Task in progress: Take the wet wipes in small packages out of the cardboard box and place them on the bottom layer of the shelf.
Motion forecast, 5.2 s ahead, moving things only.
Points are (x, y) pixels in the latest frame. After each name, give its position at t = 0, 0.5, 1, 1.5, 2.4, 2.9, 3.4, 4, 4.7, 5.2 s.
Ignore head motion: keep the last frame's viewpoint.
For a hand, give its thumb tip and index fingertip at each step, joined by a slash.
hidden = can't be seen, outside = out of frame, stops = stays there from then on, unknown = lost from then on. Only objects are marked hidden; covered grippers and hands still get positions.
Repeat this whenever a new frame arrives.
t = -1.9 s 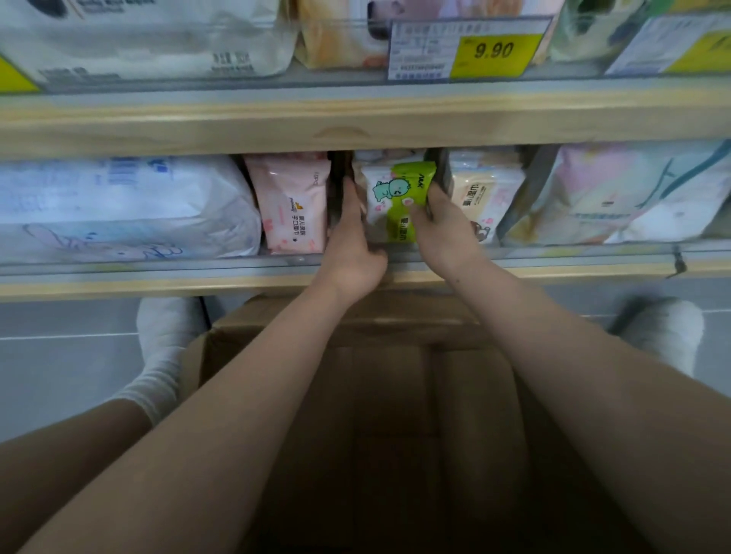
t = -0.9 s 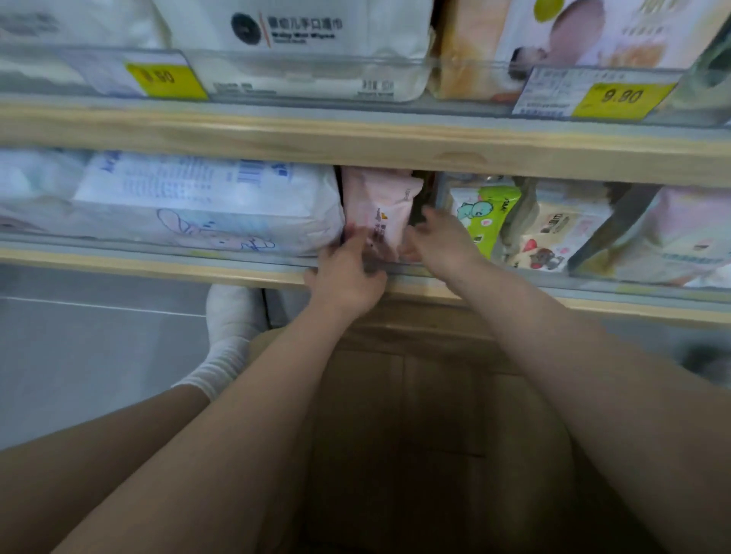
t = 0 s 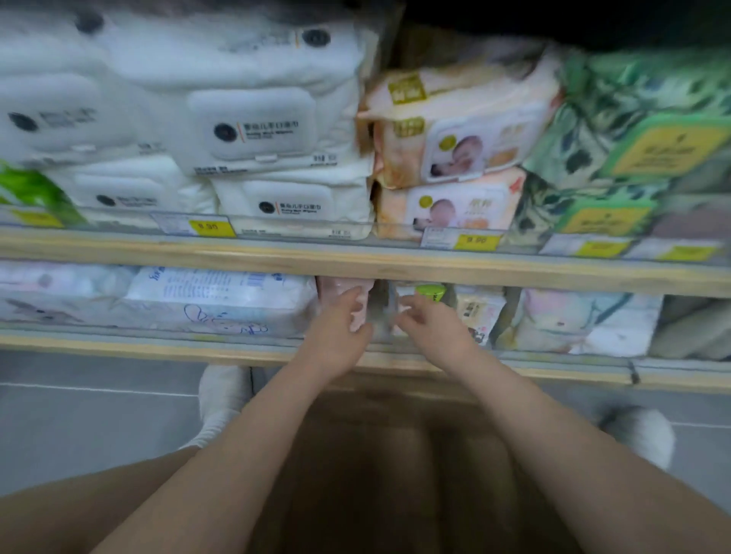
peach baby wipes pack: (459, 123) (459, 123) (462, 108) (452, 114) (459, 128) (461, 128) (444, 129) (436, 140) (457, 138) (495, 140)
green leaf-patterned wipes pack: (645, 123) (645, 123) (650, 109) (641, 111) (662, 95) (662, 95) (651, 96) (637, 116) (670, 94) (610, 107)
white lidded baby wipes pack: (251, 103) (251, 103) (251, 103) (251, 103) (240, 92) (244, 100) (240, 97) (240, 97) (240, 97) (276, 106)
left hand: (372, 320)/(366, 283) (511, 211)/(521, 163) (522, 122)/(511, 53) (512, 120)/(498, 58) (332, 104)/(310, 52) (341, 90)/(312, 50) (545, 109)/(503, 65) (560, 96)/(502, 72) (469, 61)/(433, 44) (199, 153)/(123, 76)
right hand: (394, 313)/(397, 297) (595, 227)/(601, 192) (586, 101)/(605, 73) (578, 83)/(611, 37) (390, 152)/(396, 79) (395, 102)/(418, 82) (591, 63)/(613, 47) (595, 62)/(609, 51) (583, 81)/(587, 52) (217, 93)/(231, 9)

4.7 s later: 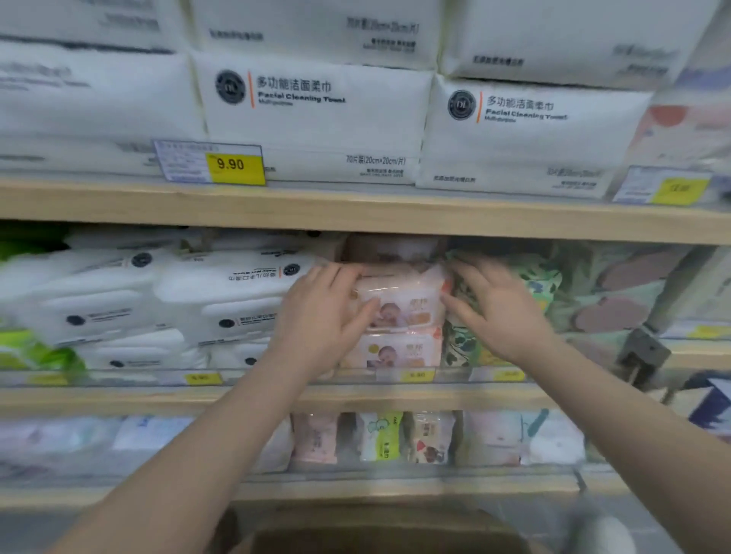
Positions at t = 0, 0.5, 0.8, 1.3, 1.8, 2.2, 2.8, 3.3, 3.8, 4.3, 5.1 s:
peach baby wipes pack: (391, 299) (419, 298) (419, 298) (419, 298) (419, 298) (419, 298) (419, 298) (419, 298) (419, 298) (419, 298) (389, 288)
white lidded baby wipes pack: (234, 295) (258, 292) (281, 290) (298, 282) (331, 287) (331, 287) (331, 287) (331, 287) (331, 287) (307, 281) (268, 289)
white lidded baby wipes pack: (86, 297) (86, 297) (86, 297) (86, 297) (112, 290) (124, 283) (107, 282) (122, 286) (122, 286) (103, 283) (107, 287)
left hand: (374, 295)/(358, 272) (204, 345)/(156, 298) (232, 327)/(174, 262) (181, 330)/(166, 311) (78, 336)/outside (94, 318)/(20, 274) (33, 356)/outside outside outside (173, 286)/(179, 256) (278, 307)/(272, 261)
right hand: (445, 295)/(452, 266) (221, 308)/(233, 254) (239, 295)/(271, 260) (221, 294)/(237, 256) (101, 287)/(126, 246) (114, 274)/(152, 246) (54, 303)/(80, 260) outside outside (251, 307)/(260, 265) (339, 311)/(347, 267)

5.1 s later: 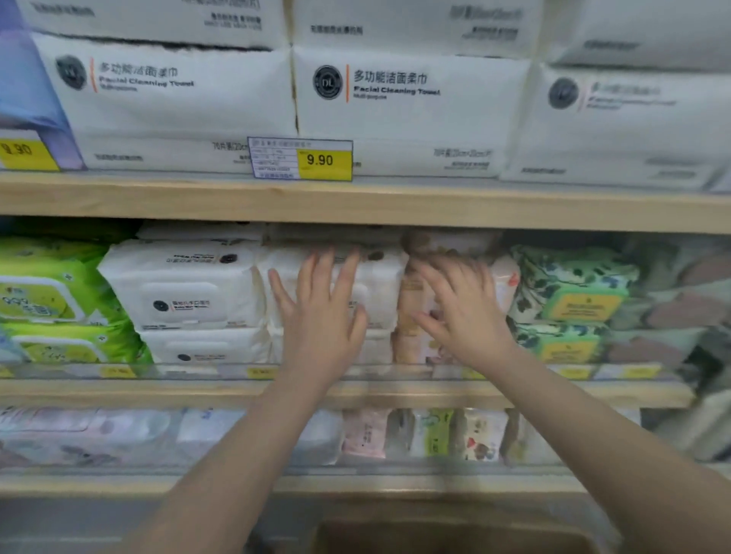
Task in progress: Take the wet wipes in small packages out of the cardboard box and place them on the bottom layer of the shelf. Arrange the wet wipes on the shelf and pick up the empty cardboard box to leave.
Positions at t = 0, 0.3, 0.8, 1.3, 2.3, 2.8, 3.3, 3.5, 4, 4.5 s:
peach baby wipes pack: (455, 286) (454, 296) (468, 295) (468, 295) (468, 295) (468, 295) (468, 295) (468, 295) hidden hidden
open brown cardboard box: (451, 535) (451, 535) (451, 535) (451, 535) (447, 539) (438, 547) hidden hidden hidden hidden
left hand: (358, 304)/(349, 259) (394, 309)/(383, 263) (408, 317)/(392, 266) (391, 548)/(371, 481) unknown
right hand: (414, 308)/(419, 264) (474, 311)/(478, 271) (500, 333)/(499, 278) (585, 550)/(581, 484) unknown

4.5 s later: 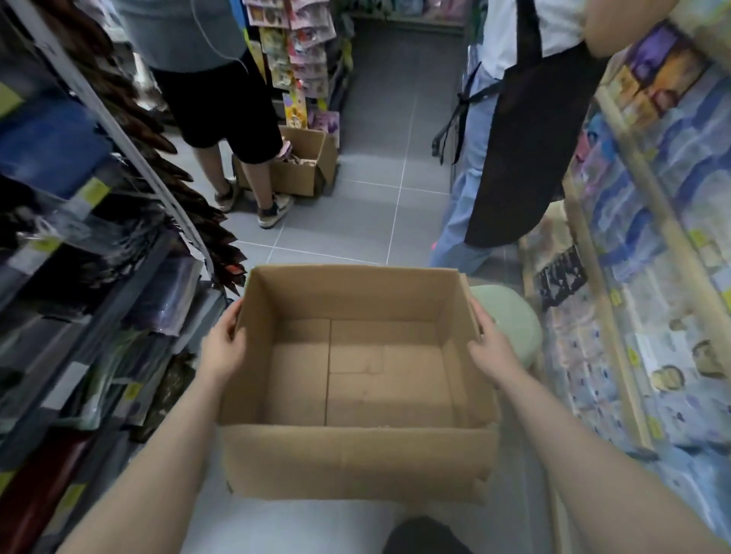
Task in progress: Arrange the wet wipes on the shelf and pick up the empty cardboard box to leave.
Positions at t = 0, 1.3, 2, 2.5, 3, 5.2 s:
open brown cardboard box: (360, 377) (372, 112) (400, 38) outside outside outside
left hand: (241, 331)/(243, 299) (325, 81)/(331, 71) (363, 16)/(365, 9) outside outside outside
right hand: (473, 344)/(468, 295) (429, 121)/(438, 100) (443, 43)/(449, 25) (452, 2)/outside outside outside

